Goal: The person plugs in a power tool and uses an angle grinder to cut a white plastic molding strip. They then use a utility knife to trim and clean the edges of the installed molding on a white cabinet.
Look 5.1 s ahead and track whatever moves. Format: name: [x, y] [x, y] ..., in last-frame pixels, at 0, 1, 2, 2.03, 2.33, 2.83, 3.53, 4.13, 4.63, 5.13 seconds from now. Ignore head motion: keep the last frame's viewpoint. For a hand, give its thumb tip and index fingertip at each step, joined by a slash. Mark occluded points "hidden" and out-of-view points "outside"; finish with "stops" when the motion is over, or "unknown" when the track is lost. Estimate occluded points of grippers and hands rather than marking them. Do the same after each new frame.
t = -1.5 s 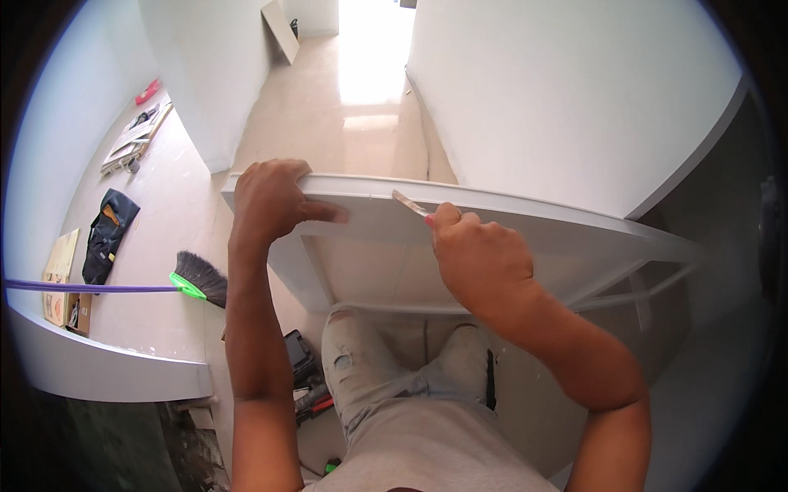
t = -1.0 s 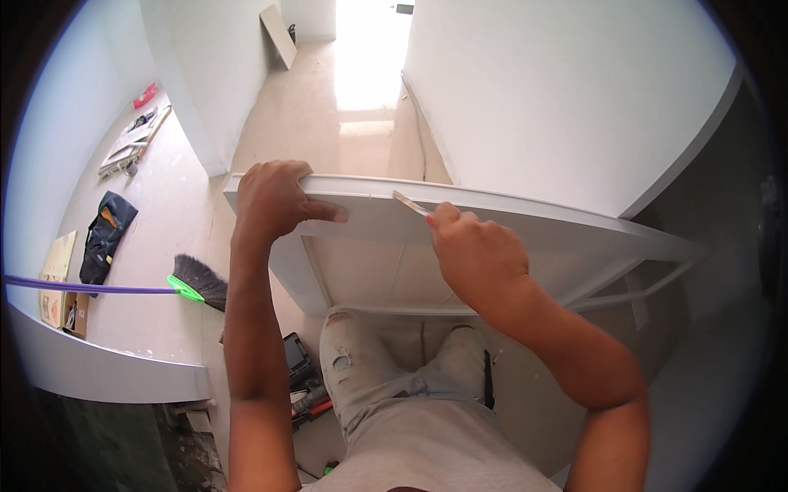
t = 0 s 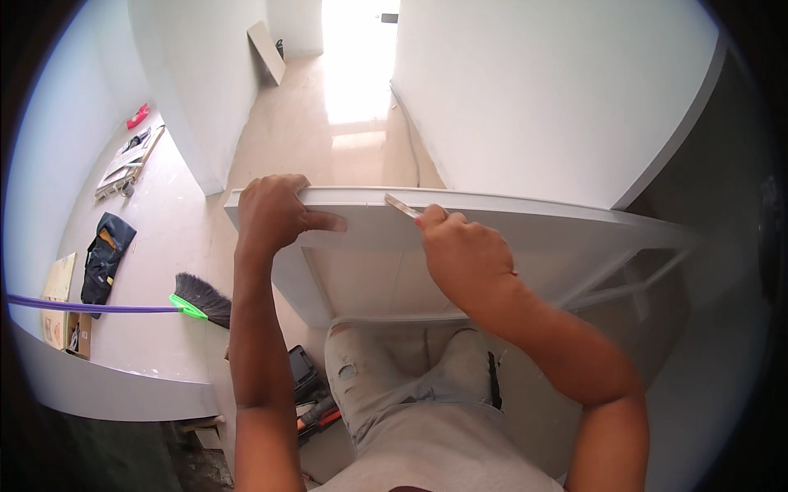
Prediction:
white door panel: [443, 264] [421, 252] [442, 267] [442, 269] [448, 266] [422, 275] [434, 276] [458, 254] [425, 252] [405, 224]
red utility knife: [419, 219] [443, 241] [418, 221] [417, 225] [422, 217] [529, 382] [507, 398] [535, 461] outside outside
left hand: [337, 229]/[296, 210] [338, 244]/[301, 211] [337, 233]/[294, 213] [336, 234]/[293, 215] [337, 232]/[300, 202] [345, 231]/[296, 206] [321, 217]/[280, 189] [322, 243]/[286, 208] [353, 250]/[315, 226] [343, 249]/[322, 233]
right hand: [431, 232]/[451, 240] [444, 246]/[464, 251] [436, 237]/[454, 242] [434, 237]/[452, 241] [435, 229]/[448, 229] [519, 381]/[519, 377] [502, 392]/[495, 393] [522, 449]/[505, 467] outside [409, 482]/outside

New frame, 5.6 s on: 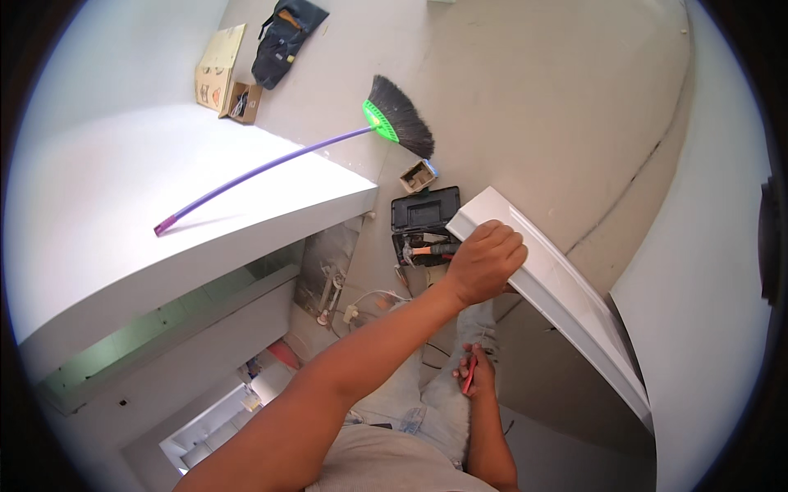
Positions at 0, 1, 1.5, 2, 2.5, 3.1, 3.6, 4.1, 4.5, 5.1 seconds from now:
white door panel: [569, 301] [583, 327] [565, 297] [570, 273] [578, 275] [597, 335] [603, 342] [592, 334] [583, 325] [581, 325]
red utility knife: [469, 371] [471, 370] [406, 345] [405, 338] [440, 331] [498, 332] [519, 317] [524, 317] [514, 329] [513, 341]
left hand: [515, 265]/[518, 255] [487, 288]/[515, 252] [486, 260]/[514, 238] [486, 233]/[507, 216] [471, 221]/[491, 198] [478, 256]/[500, 224] [514, 278]/[532, 248] [516, 298]/[548, 271] [512, 315]/[546, 288] [513, 333]/[554, 297]
right hand: [478, 345]/[466, 348] [492, 367]/[481, 354] [430, 340]/[416, 327] [428, 338]/[413, 324] [445, 330]/[440, 323] [495, 331]/[486, 333] [523, 316]/[507, 319] [522, 319]/[506, 323] [514, 329]/[500, 334] [512, 337]/[502, 346]

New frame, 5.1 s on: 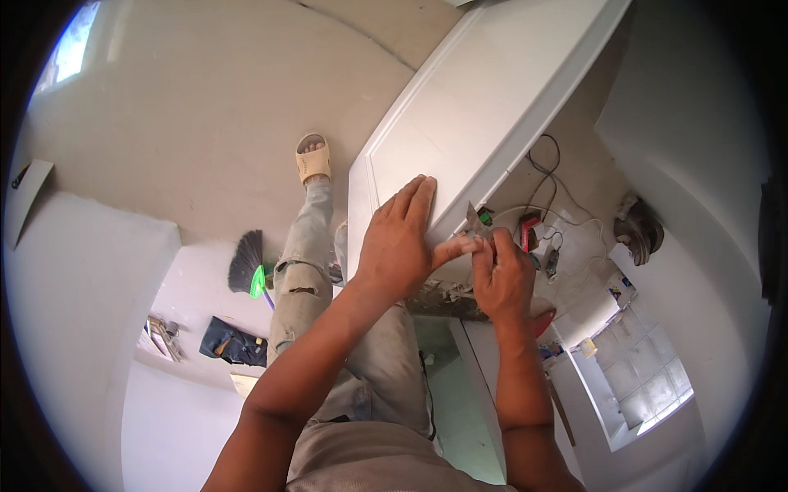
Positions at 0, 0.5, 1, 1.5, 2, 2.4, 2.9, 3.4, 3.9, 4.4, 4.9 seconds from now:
white door panel: [468, 123] [477, 122] [487, 129] [455, 186] [441, 160] [445, 156] [452, 175] [465, 152] [475, 123] [474, 109] [465, 106]
red utility knife: [481, 234] [460, 216] [472, 206] [495, 196] [490, 204] [501, 193] [528, 196] [530, 141] [533, 129] [533, 130] [529, 136]
left hand: [466, 248]/[424, 177] [438, 231]/[414, 166] [434, 226]/[430, 160] [417, 316]/[404, 286] [424, 315]/[405, 287] [426, 312]/[405, 290] [423, 308]/[397, 289] [426, 303]/[403, 284] [433, 290]/[407, 268] [391, 322]/[385, 295] [393, 323]/[378, 291]
right hand: [474, 242]/[486, 246] [459, 225]/[469, 224] [469, 215]/[481, 216] [490, 207]/[500, 217] [484, 215]/[496, 229] [492, 205]/[504, 214] [541, 180]/[523, 187] [539, 145]/[529, 154] [541, 132]/[529, 146] [541, 128]/[530, 146] [536, 137]/[526, 156]

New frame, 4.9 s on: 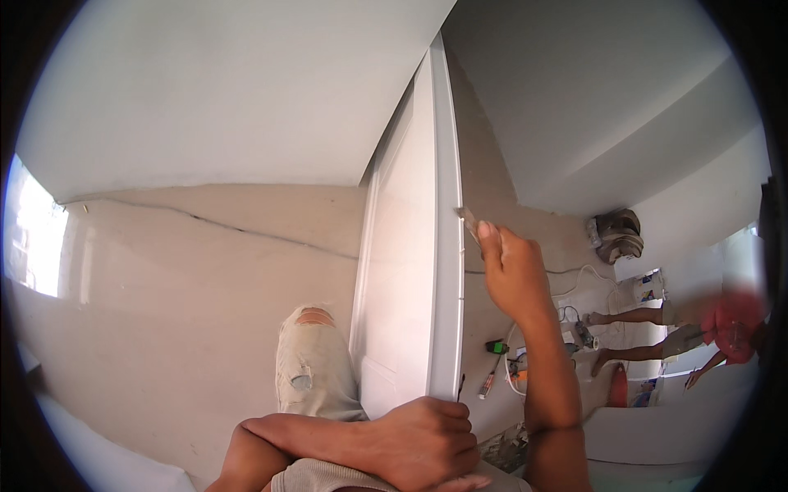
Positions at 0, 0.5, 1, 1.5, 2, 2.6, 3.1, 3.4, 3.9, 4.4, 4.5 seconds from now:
white door panel: [409, 240] [412, 241] [455, 236] [521, 285] [544, 274] [465, 266] [435, 285] [427, 281] [453, 271] [490, 306] [475, 295]
red utility knife: [478, 231] [477, 236] [516, 241] [484, 251] [627, 419] [522, 283] [476, 231] [476, 235] [496, 288] [414, 366] [412, 367]
left hand: [486, 484]/[445, 467] [485, 481]/[447, 465] [488, 474]/[454, 460] [485, 486]/[445, 472] [476, 481]/[450, 464] [470, 482]/[436, 474] [484, 483]/[446, 471] [485, 482]/[445, 471] [482, 482]/[444, 472] [450, 329]/[454, 323] [442, 277]/[443, 267]
right hand: [482, 223]/[489, 252] [480, 222]/[488, 256] [523, 237]/[502, 260] [482, 250]/[472, 263] [628, 450]/[613, 436] [530, 256]/[504, 272] [484, 220]/[487, 242] [486, 228]/[486, 250] [504, 261]/[487, 275] [419, 347]/[408, 350] [418, 344]/[405, 346]

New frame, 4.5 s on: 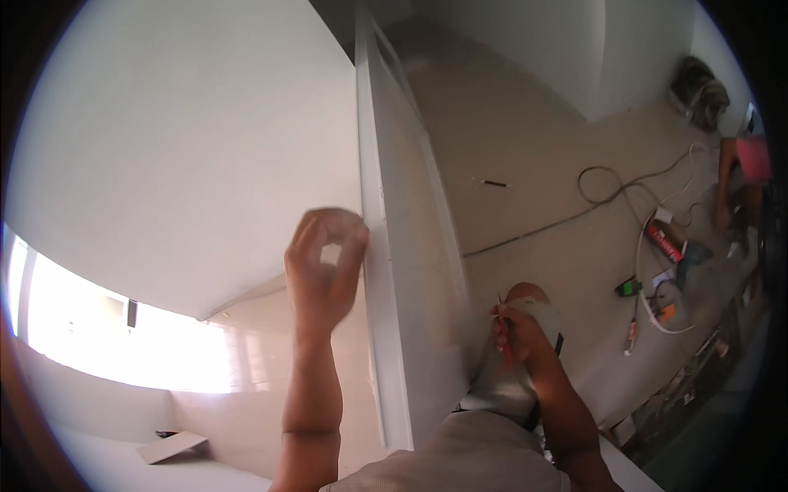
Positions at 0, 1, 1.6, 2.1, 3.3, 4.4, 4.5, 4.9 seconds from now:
white door panel: [406, 240] [444, 208] [402, 232] [383, 240] [417, 251] [386, 235] [383, 231] [386, 238]
red utility knife: [505, 335] [498, 327] [522, 329] [510, 232] [466, 207] [459, 223] [455, 216] [478, 223]
left hand: [364, 238]/[361, 230] [343, 212]/[344, 197] [383, 200]/[384, 180] [371, 245]/[363, 230] [434, 215]/[414, 186] [470, 394]/[445, 372] [474, 389]/[444, 370] [475, 381]/[455, 368]
right hand: [502, 309]/[494, 315] [495, 309]/[485, 318] [521, 308]/[514, 308] [508, 249]/[514, 233] [460, 221]/[480, 202] [476, 238]/[481, 232] [472, 232]/[481, 229] [483, 226]/[496, 224]

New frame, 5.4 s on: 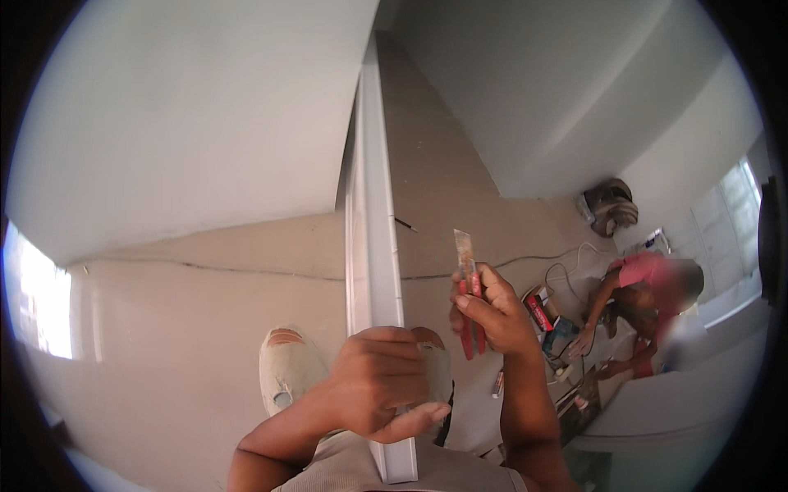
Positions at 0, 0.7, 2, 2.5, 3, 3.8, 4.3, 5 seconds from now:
white door panel: [373, 234] [436, 305] [434, 295] [434, 300] [425, 298] [413, 310] [433, 353] [437, 355]
red utility knife: [469, 299] [410, 379] [422, 251] [423, 259] [414, 252] [420, 246] [467, 290] [468, 294]
claw hammer with orange and gray handle: hidden hidden [426, 482] [412, 484] outside outside outside outside
left hand: [442, 402]/[406, 399] [421, 369]/[394, 371] [419, 297]/[390, 271] [434, 306]/[380, 276] [425, 301]/[373, 254] [399, 277]/[406, 247] [416, 319]/[475, 295] [423, 338]/[465, 286]
right hand: [465, 296]/[460, 282] [413, 366]/[407, 359] [450, 401]/[447, 404] [388, 487]/outside outside [399, 491]/outside [398, 490]/outside [368, 485]/[360, 489]

